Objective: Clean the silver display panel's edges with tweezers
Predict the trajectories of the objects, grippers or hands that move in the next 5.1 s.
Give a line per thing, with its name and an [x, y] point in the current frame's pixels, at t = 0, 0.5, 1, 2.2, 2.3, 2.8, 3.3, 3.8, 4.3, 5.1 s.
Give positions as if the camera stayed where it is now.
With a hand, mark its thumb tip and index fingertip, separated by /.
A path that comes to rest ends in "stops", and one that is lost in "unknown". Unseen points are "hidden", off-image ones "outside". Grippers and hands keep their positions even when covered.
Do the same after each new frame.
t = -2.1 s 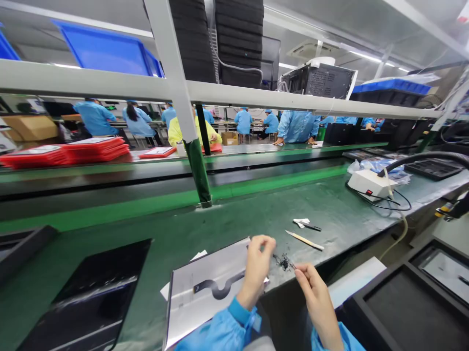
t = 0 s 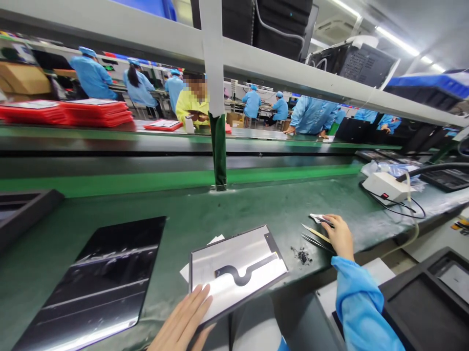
white wipe with black stick: [317, 217] [314, 215] [272, 283] outside [275, 317] [261, 292] [258, 290] stops
right hand: [321, 218]/[319, 218] [314, 216]/[312, 219] [280, 286]/[271, 281] outside [281, 315]/[274, 324] [272, 296]/[265, 299] [267, 295]/[261, 300] stops

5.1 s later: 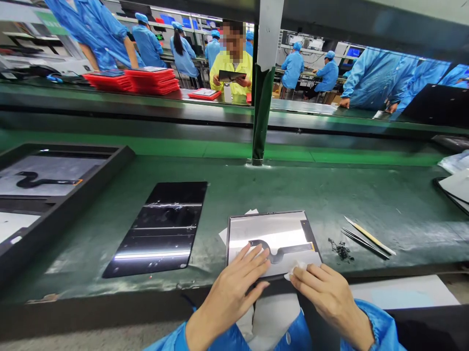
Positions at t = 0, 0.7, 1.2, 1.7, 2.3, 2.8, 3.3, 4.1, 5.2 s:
white wipe with black stick: [294, 273] [294, 274] [293, 274] [297, 275] [287, 280] [266, 282] stops
left hand: [265, 280]/[272, 264] [265, 279]/[273, 263] [265, 280]/[275, 261] [247, 279]/[266, 252] [241, 282]/[248, 249] stops
right hand: [302, 282]/[292, 280] [300, 281]/[292, 281] [301, 283]/[291, 280] [306, 279]/[295, 281] [297, 292]/[281, 285] [277, 289]/[266, 286] [276, 295]/[262, 288] [273, 301]/[263, 293] [272, 302]/[263, 295]

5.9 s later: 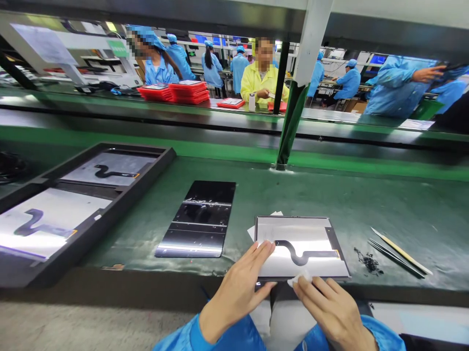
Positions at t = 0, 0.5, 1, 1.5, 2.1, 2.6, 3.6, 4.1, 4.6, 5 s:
metal tweezers: [396, 257] [396, 257] [396, 257] [396, 257] [396, 257] [396, 257] [396, 257] [396, 257] [394, 242] [348, 302]
white wipe with black stick: [298, 279] [293, 279] [294, 280] [294, 280] [293, 281] [293, 281] [383, 218] [378, 216] stops
right hand: [308, 295]/[292, 288] [303, 299]/[287, 290] [302, 303]/[287, 294] [303, 307]/[288, 293] [304, 306]/[287, 291] [303, 305]/[287, 291] [386, 214]/[378, 217] [382, 208]/[384, 200] [386, 243]/[384, 248] [346, 311]/[337, 302]

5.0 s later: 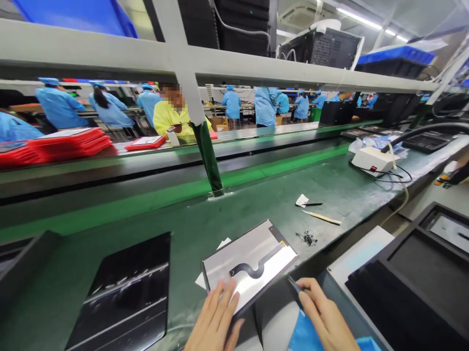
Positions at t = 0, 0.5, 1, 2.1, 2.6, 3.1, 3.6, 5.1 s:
metal tweezers: [295, 285] [281, 291] [280, 291] [283, 295] [281, 294] [280, 293] [279, 298] [284, 310]
left hand: [234, 315]/[242, 291] [262, 302]/[263, 275] [262, 300]/[263, 274] [255, 299]/[262, 275] [254, 300]/[262, 275] [257, 301]/[262, 276] [267, 337]/[280, 321] [279, 293]/[284, 293]
right hand: [301, 293]/[295, 290] [286, 298]/[282, 302] [286, 297]/[281, 304] [284, 296]/[283, 306] [285, 298]/[283, 308] [282, 292]/[284, 313] [284, 296]/[284, 310] [286, 297]/[294, 334]

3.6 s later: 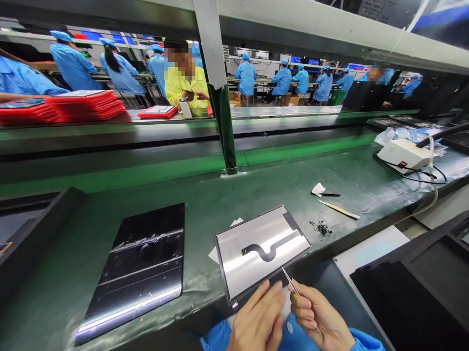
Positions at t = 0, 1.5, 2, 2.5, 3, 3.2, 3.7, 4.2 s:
metal tweezers: [291, 282] [297, 292] [293, 289] [292, 286] [293, 275] stops
left hand: [275, 313]/[289, 302] [290, 276]/[292, 276] [291, 278]/[295, 276] [291, 304]/[288, 301] [236, 292]/[254, 271] [240, 295]/[257, 273] stops
right hand: [295, 279]/[291, 291] [297, 281]/[300, 313] [296, 284]/[295, 311] [294, 286]/[292, 307] [297, 279]/[301, 295] [300, 274]/[299, 289] [295, 273]/[297, 287] [296, 273]/[292, 287]

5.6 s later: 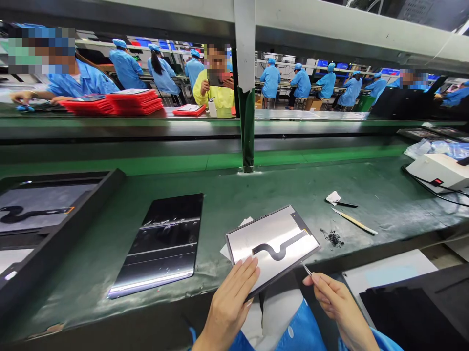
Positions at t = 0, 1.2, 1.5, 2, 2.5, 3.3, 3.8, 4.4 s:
metal tweezers: [309, 272] [337, 258] [346, 253] [356, 244] [363, 232] [377, 225] [387, 218] [399, 214]
right hand: [314, 272]/[302, 285] [340, 257]/[332, 271] [349, 253]/[339, 264] [360, 245]/[353, 255] [364, 234]/[359, 244] [375, 224]/[371, 232] [387, 222]/[379, 224] [395, 216]/[387, 217]

